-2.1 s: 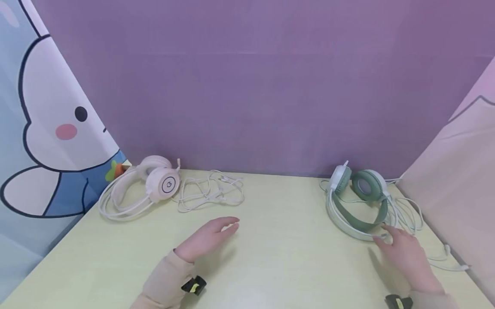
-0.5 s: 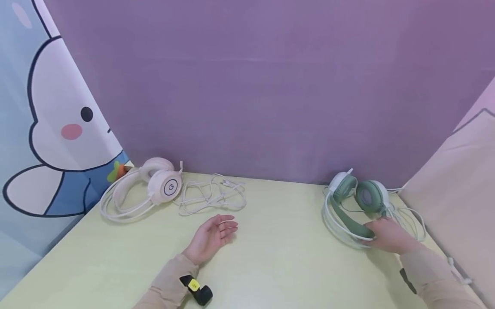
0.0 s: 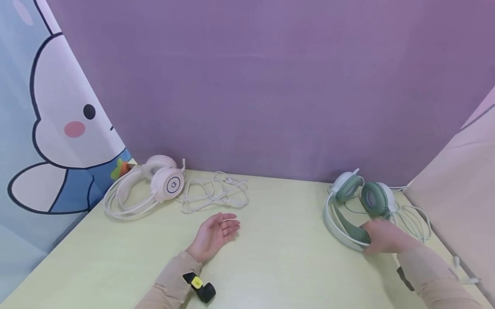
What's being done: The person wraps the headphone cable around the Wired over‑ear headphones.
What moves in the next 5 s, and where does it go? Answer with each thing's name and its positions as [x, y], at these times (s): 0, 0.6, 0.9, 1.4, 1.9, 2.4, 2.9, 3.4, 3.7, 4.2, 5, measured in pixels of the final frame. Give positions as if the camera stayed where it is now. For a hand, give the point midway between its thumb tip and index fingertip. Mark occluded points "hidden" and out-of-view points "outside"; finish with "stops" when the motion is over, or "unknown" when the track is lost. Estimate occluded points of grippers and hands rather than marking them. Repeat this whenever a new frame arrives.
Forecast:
green wired over-ear headphones: [358, 208] [355, 201] [360, 199] [349, 198] [320, 206] [310, 212] [305, 222] [300, 217] [306, 223] [306, 214] [299, 199]
left hand: [226, 215] [225, 215] [228, 211] [263, 204] [287, 210] [278, 209] [272, 204] [258, 194] [263, 197] [265, 190] [244, 194]
right hand: [365, 248] [353, 235] [350, 232] [334, 235] [307, 251] [295, 258] [301, 249] [343, 212] [342, 216] [342, 214] [340, 207]

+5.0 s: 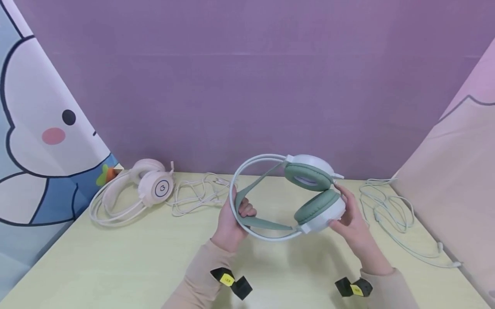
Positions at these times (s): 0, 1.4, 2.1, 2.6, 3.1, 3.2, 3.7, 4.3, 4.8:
green wired over-ear headphones: [288, 196] [256, 169] [273, 182] [272, 188] [276, 197] [276, 197] [288, 213] [284, 215] [274, 206]
left hand: [234, 194] [203, 184] [220, 192] [226, 188] [234, 190] [236, 190] [247, 191] [235, 193] [225, 188]
right hand: [328, 201] [332, 218] [302, 229] [295, 236] [304, 223] [303, 219] [318, 205] [324, 206] [351, 197]

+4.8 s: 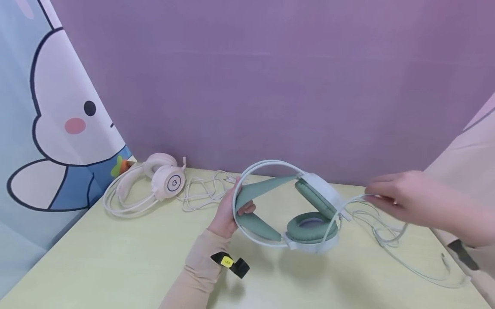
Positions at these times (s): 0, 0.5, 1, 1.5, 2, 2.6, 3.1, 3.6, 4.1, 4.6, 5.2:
green wired over-ear headphones: [288, 209] [289, 216] [299, 243] [298, 217] [280, 184] [278, 186] [280, 188] [282, 189] [282, 190] [292, 200] [296, 202]
left hand: [238, 187] [241, 190] [243, 197] [235, 194] [222, 187] [224, 184] [232, 183] [234, 182] [237, 185] [252, 192] [254, 192]
right hand: [370, 205] [377, 195] [328, 179] [308, 195] [293, 214] [295, 249] [302, 252] [309, 236] [313, 238] [320, 230] [343, 217]

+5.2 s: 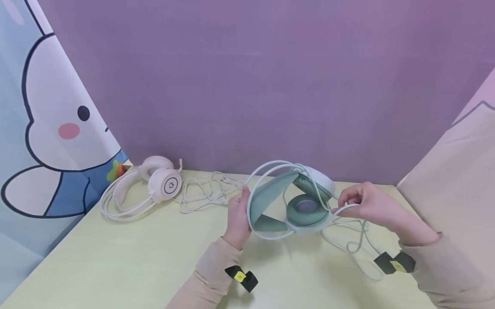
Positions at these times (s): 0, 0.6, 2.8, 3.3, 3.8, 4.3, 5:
green wired over-ear headphones: [292, 201] [299, 214] [293, 198] [276, 182] [269, 180] [273, 185] [284, 191]
left hand: [250, 192] [259, 202] [231, 190] [220, 186] [215, 185] [223, 183] [238, 183]
right hand: [337, 213] [347, 208] unknown

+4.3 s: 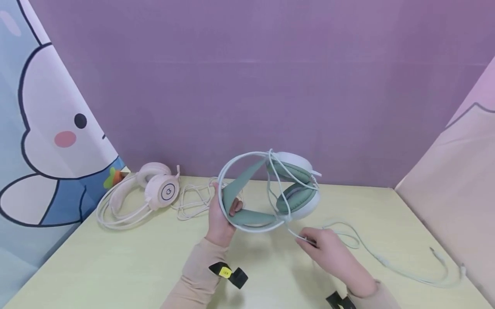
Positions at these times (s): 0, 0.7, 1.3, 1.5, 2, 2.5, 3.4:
green wired over-ear headphones: [269, 191] [280, 196] [278, 198] [279, 197] [269, 193] [269, 194] [289, 218]
left hand: [219, 188] [234, 188] [236, 192] [236, 193] [230, 186] [233, 186] [252, 201]
right hand: [296, 245] [312, 237] [329, 234] [337, 227] [346, 216] [344, 215] [340, 204]

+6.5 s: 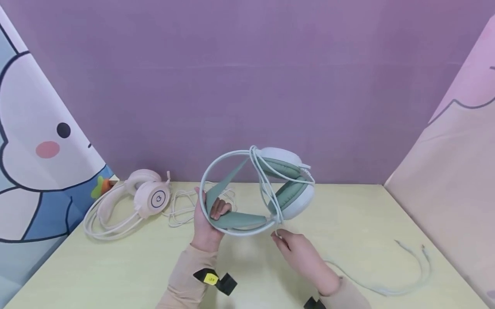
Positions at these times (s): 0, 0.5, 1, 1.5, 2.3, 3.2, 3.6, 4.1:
green wired over-ear headphones: [258, 191] [260, 194] [264, 197] [268, 199] [264, 202] [275, 209] [279, 218] [287, 232]
left hand: [200, 195] [207, 192] [218, 193] [223, 194] [226, 204] [236, 206] [237, 212] [239, 215]
right hand: [272, 239] [285, 238] [297, 237] [302, 228] [329, 232] [317, 220] [329, 213] [321, 212]

